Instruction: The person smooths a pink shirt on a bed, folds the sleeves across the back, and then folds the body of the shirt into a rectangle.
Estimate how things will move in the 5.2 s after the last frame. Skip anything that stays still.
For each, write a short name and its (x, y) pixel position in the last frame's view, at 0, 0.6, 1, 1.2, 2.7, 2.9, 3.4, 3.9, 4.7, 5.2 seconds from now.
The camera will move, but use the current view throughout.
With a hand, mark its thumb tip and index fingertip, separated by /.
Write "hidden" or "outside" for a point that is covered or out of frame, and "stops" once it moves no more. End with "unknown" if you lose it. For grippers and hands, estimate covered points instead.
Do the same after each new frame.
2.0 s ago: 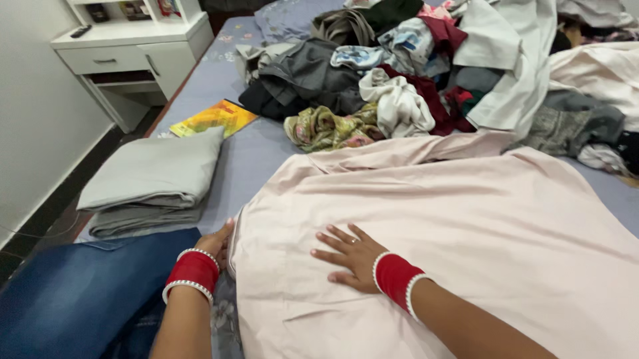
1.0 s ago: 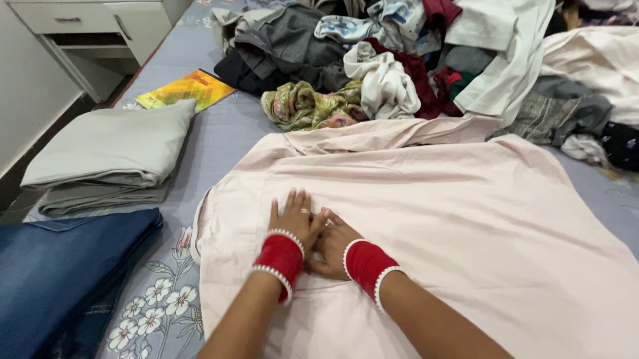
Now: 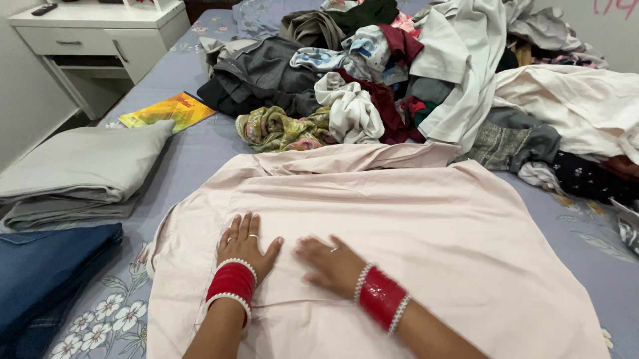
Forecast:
pale pink shirt: (364, 254) (359, 257) (363, 257) (361, 264) (361, 273) (358, 277) (364, 298) (353, 296) (373, 244) (362, 226)
left hand: (279, 240)/(253, 214) (277, 239)/(252, 214) (274, 240)/(251, 216) (277, 241)/(251, 219) (218, 315)/(194, 286) (220, 317)/(194, 287) outside outside (194, 244)/(195, 229) (224, 220)/(216, 215)
right hand: (317, 274)/(309, 247) (400, 242)/(409, 214) (518, 275)/(527, 255) (538, 279)/(548, 261) (307, 347)/(316, 303) (456, 328)/(473, 295) outside outside/(463, 340) (548, 268)/(541, 260) (511, 238)/(516, 238)

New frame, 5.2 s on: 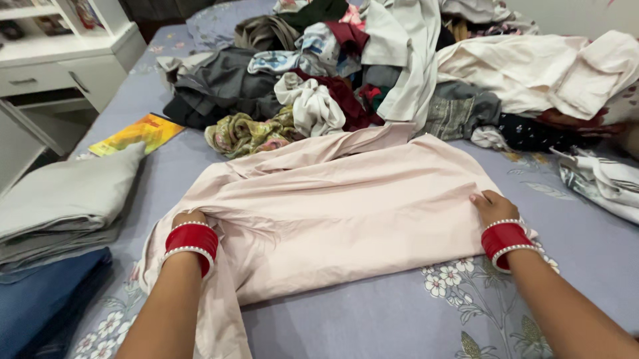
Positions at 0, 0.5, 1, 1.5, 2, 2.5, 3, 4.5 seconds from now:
pale pink shirt: (339, 209) (327, 216) (329, 216) (343, 215) (334, 213) (331, 221) (334, 249) (341, 241)
left hand: (210, 226)/(201, 223) (234, 227)/(200, 211) (249, 334)/(213, 336) (216, 157)/(222, 161) (275, 302)/(285, 274) (191, 293)/(208, 263) (199, 343)/(211, 320) (309, 279)/(313, 268)
right hand: (472, 197)/(478, 197) (466, 200)/(477, 195) (342, 304)/(334, 256) (351, 280)/(336, 251) (366, 264)/(345, 247) (506, 241)/(476, 226) (525, 263)/(512, 253) (439, 224)/(434, 196)

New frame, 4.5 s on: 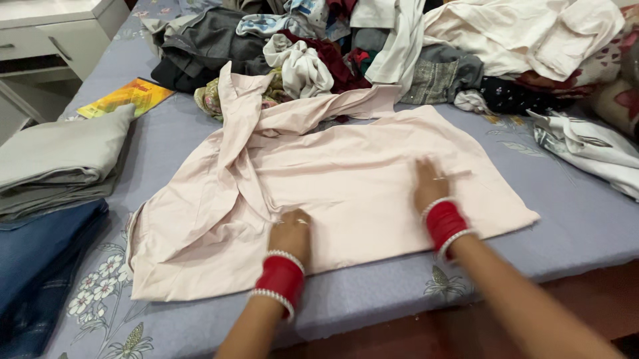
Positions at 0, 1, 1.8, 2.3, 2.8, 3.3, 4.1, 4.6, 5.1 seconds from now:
pale pink shirt: (327, 197) (321, 197) (323, 203) (339, 207) (336, 206) (339, 208) (339, 206) (334, 205) (321, 204)
left hand: (297, 230)/(301, 221) (294, 240)/(284, 218) (202, 290)/(231, 256) (170, 286)/(152, 287) (169, 278)/(157, 274) (154, 266)/(144, 266) (274, 264)/(273, 254) (310, 243)/(289, 218) (316, 236)/(302, 208)
right hand: (421, 181)/(417, 155) (311, 271)/(304, 234) (517, 226)/(486, 208) (297, 268)/(269, 258) (265, 271)/(256, 245) (260, 277)/(259, 236) (286, 273)/(280, 257) (426, 214)/(432, 191) (453, 201)/(457, 184)

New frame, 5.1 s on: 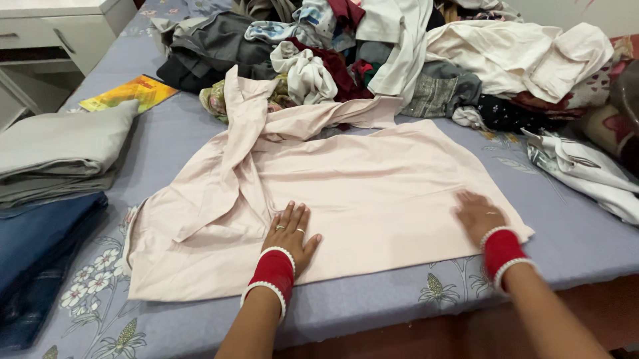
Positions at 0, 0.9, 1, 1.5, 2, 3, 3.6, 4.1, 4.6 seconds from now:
right hand: (453, 208)/(457, 192) (465, 201)/(472, 185) (458, 202)/(476, 184) (476, 239)/(453, 218) (426, 204)/(415, 176) (325, 243)/(321, 218) (309, 250)/(307, 223) (237, 205)/(259, 194) (262, 170)/(259, 164)

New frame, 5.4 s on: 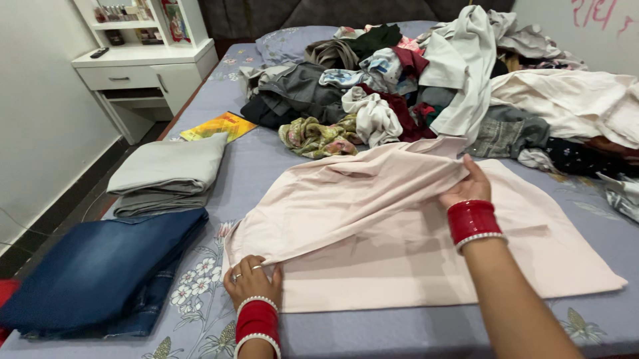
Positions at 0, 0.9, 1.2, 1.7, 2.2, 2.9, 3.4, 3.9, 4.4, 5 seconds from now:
pale pink shirt: (414, 234) (407, 239) (401, 241) (396, 239) (390, 234) (387, 235) (402, 234) (397, 235) (405, 239) (415, 239)
left hand: (279, 269)/(260, 261) (268, 294)/(274, 280) (276, 299)/(276, 286) (271, 272)/(278, 273) (377, 244)/(377, 236) (369, 225)/(365, 221) (363, 279)/(351, 248) (433, 308)/(430, 276) (355, 273)/(342, 247) (390, 307)/(397, 296)
right hand: (465, 155)/(455, 152) (572, 209)/(568, 209) (578, 257)/(594, 256) (543, 232)/(537, 234) (530, 255)/(526, 236) (550, 230)/(547, 223) (415, 289)/(400, 266) (482, 254)/(488, 234) (453, 289)/(455, 281) (432, 301)/(432, 293)

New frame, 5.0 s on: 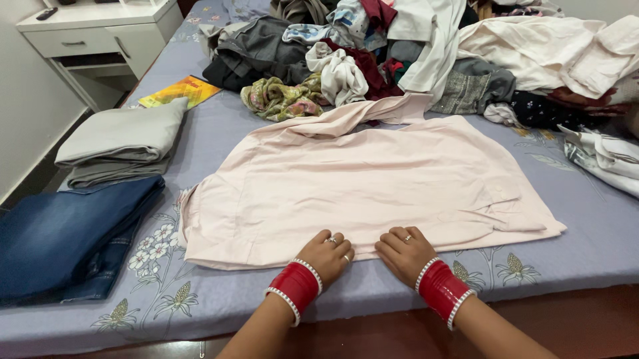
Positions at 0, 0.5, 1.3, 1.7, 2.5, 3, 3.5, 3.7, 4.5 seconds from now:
pale pink shirt: (364, 193) (365, 192) (371, 193) (368, 190) (352, 192) (354, 191) (349, 196) (347, 195) (354, 193)
left hand: (339, 260)/(347, 250) (338, 260)/(344, 248) (346, 262)/(345, 251) (265, 242)/(249, 220) (342, 207)/(324, 184) (331, 205)/(325, 186) (331, 207)/(323, 187) (332, 208)/(320, 187) (326, 269)/(324, 228)
right hand: (380, 252)/(380, 244) (376, 253)/(375, 246) (337, 225)/(333, 201) (332, 245)/(323, 215) (436, 205)/(447, 181) (337, 224)/(338, 199) (442, 198)/(451, 175) (433, 237)/(427, 212) (471, 232)/(441, 212)

